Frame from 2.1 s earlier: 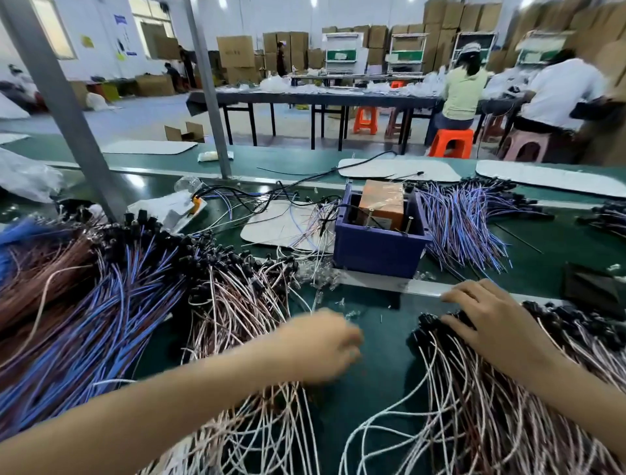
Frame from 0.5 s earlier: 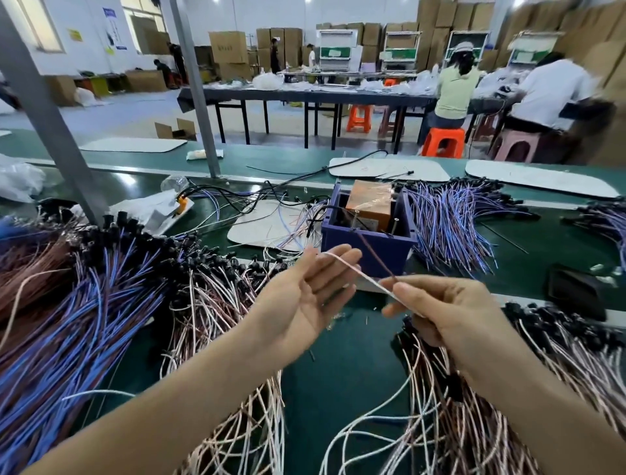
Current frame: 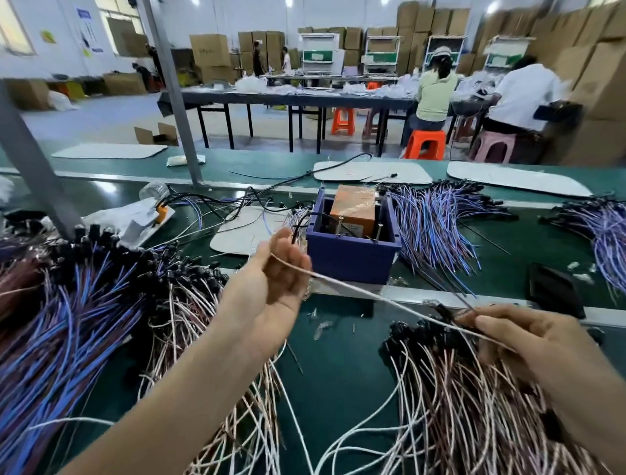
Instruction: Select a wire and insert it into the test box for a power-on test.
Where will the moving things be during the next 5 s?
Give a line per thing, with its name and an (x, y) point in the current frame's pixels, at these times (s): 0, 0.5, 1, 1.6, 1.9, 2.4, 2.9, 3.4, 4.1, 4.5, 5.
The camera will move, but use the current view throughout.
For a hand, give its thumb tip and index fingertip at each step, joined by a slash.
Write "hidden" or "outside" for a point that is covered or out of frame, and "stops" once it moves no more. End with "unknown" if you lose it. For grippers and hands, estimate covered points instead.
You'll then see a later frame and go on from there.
white and brown wire with black bulb socket: (411, 311) (406, 348) (387, 337) (379, 338) (380, 340) (379, 344) (380, 341) (382, 339) (379, 335) (380, 336) (399, 320)
left hand: (274, 239)/(299, 229) (301, 227)/(324, 236) (338, 237)/(340, 252) (328, 239)/(335, 254) (331, 242)/(339, 259) (334, 242)/(339, 261) (334, 242)/(335, 261) (338, 239)/(341, 254) (338, 238)/(339, 252) (339, 239)/(341, 253) (356, 190)/(360, 210)
right hand: (471, 319)/(457, 324) (451, 299)/(432, 290) (398, 248)/(393, 243) (389, 255)/(382, 250) (390, 254)/(379, 248) (388, 253)/(377, 245) (383, 258)/(370, 252) (386, 257)/(375, 250) (384, 256)/(373, 249) (384, 256)/(373, 249) (395, 225)/(396, 216)

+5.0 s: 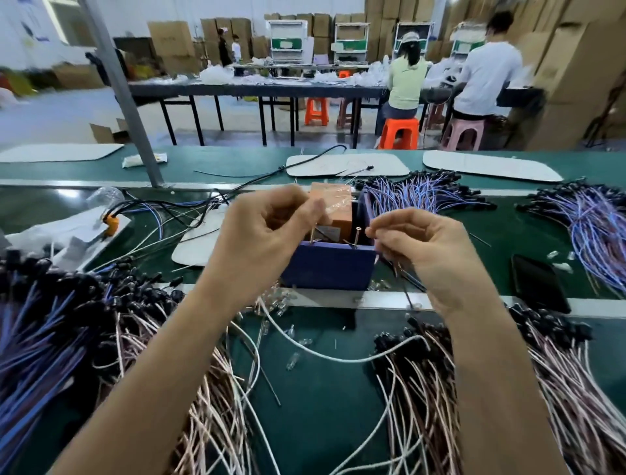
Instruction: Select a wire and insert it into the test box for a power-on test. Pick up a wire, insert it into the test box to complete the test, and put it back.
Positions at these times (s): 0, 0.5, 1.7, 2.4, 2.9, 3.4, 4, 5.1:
white and brown wire with black bulb socket: (383, 354) (390, 445) hidden hidden hidden hidden hidden hidden
white and brown wire with black bulb socket: hidden hidden (244, 335) (318, 331) (390, 277) (361, 320) (364, 383) (355, 356)
left hand: (323, 199)/(330, 224) outside (225, 292)/(232, 276) (286, 350)/(295, 360) (221, 301)/(214, 329) (241, 267)/(238, 295) (354, 326)/(363, 357) (307, 249)/(321, 264)
right hand: (373, 234)/(373, 225) (424, 402)/(417, 400) (313, 410)/(303, 421) (361, 298)/(351, 311) (528, 246)/(521, 249) (411, 332)/(397, 314) (360, 333)/(345, 322) (365, 254)/(358, 264)

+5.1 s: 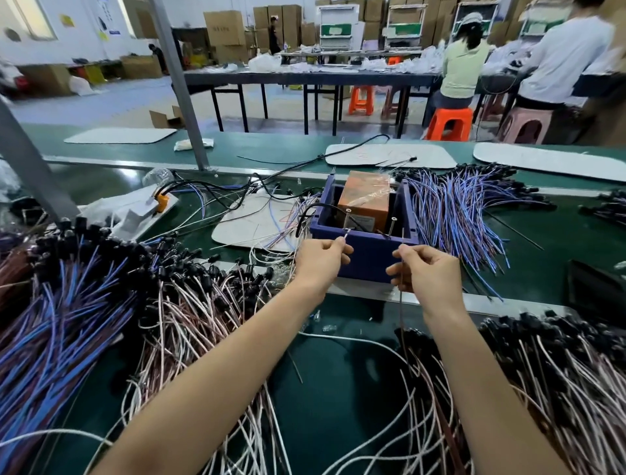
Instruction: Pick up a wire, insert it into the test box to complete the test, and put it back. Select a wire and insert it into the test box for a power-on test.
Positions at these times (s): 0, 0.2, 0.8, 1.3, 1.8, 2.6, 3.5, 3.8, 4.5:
white and brown wire with black bulb socket: (381, 346) (386, 349) (388, 342) (389, 342) (391, 342) (385, 349) (423, 358) (452, 399) hidden
left hand: (341, 236)/(354, 252) (339, 236)/(354, 251) (335, 232)/(351, 246) (336, 232)/(349, 246) (336, 231)/(348, 244) (376, 305)/(382, 329) (416, 349)/(439, 351) (430, 451)/(429, 461) (259, 296)/(281, 281)
right hand: (401, 245)/(392, 255) (398, 256)/(389, 252) (394, 259)/(391, 245) (392, 261)/(390, 249) (389, 262)/(385, 248) (398, 253)/(401, 244) (417, 313)/(415, 317) (444, 322)/(427, 309) (396, 343)/(385, 314)

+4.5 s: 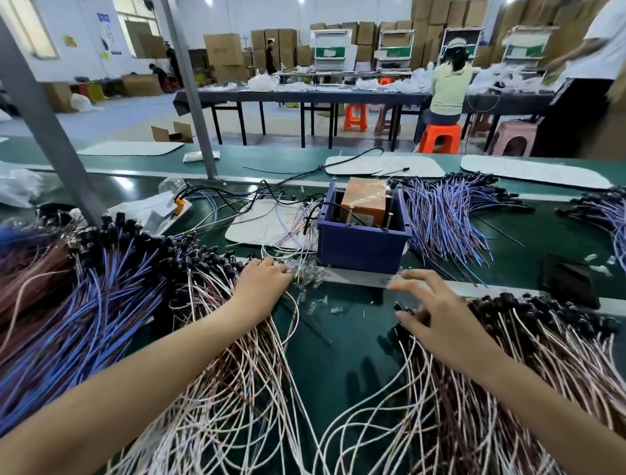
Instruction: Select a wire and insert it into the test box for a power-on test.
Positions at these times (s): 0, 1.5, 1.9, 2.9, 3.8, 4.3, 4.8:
white and brown wire with black bulb socket: (294, 313) (420, 263) (398, 258) (399, 296) (394, 340) stops
left hand: (273, 283)/(291, 271) (294, 280)/(283, 295) (240, 234)/(253, 236) (235, 223)/(240, 216) (346, 241)/(345, 238) (346, 237)/(348, 233) (345, 237)/(347, 232)
right hand: (394, 314)/(384, 290) (524, 228)/(483, 233) (480, 250)/(471, 255) (455, 245)/(437, 249) (396, 247)/(388, 238) (391, 247)/(381, 241) (397, 250)/(386, 246)

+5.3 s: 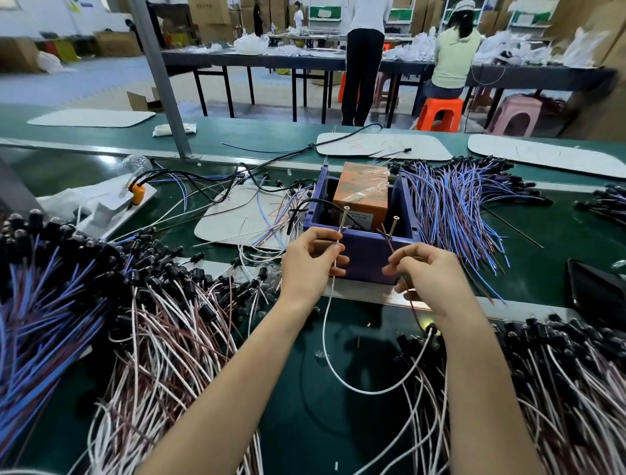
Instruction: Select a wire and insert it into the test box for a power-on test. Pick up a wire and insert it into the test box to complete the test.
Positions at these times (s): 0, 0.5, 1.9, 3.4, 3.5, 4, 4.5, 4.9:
white and brown wire with black bulb socket: (399, 384) (399, 384) outside hidden hidden hidden hidden hidden
white and brown wire with black bulb socket: hidden hidden hidden (301, 315) (313, 339) (353, 359) (401, 331) (411, 339)
left hand: (337, 247)/(341, 241) (337, 246)/(341, 241) (336, 380)/(367, 370) (290, 320)/(292, 322) (306, 341)/(319, 338) (334, 369)/(343, 378) (341, 344)/(338, 362) (393, 327)/(394, 346)
right hand: (403, 267)/(391, 262) (406, 269)/(394, 262) (382, 305)/(367, 315) (343, 353)/(330, 301) (338, 362)/(324, 313) (370, 352)/(379, 354) (478, 324)/(488, 339) (392, 344)/(384, 328)

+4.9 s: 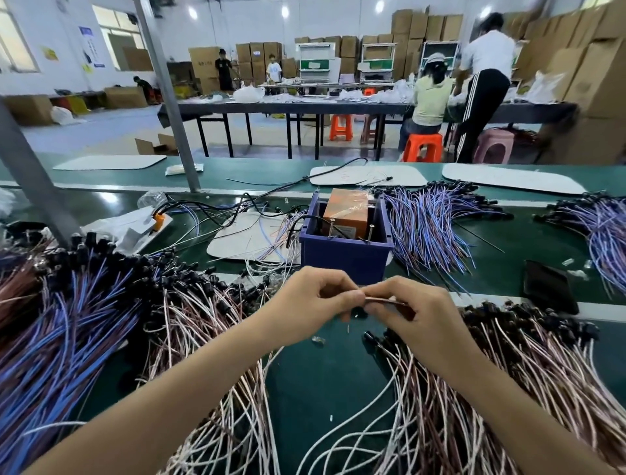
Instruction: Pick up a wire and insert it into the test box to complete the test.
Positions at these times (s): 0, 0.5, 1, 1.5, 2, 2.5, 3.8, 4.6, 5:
white and brown wire with black bulb socket: (377, 300) (358, 282) (387, 340) (369, 336) (372, 334) (374, 337) (374, 340) (374, 340) (378, 324)
left hand: (364, 292)/(364, 304) (247, 243)/(265, 236) (307, 237)/(311, 237) (323, 238)/(324, 241) (324, 239)/(325, 239) (326, 247)/(325, 248) (325, 241)/(326, 246) (325, 240)/(326, 247) (333, 223)/(333, 226)
right hand: (364, 306)/(358, 295) (380, 293)/(376, 295) (400, 250)/(397, 245) (370, 247)/(370, 251) (369, 251)/(368, 255) (370, 250)/(368, 253) (369, 250)/(369, 253) (369, 249)/(368, 251) (371, 237)/(371, 245)

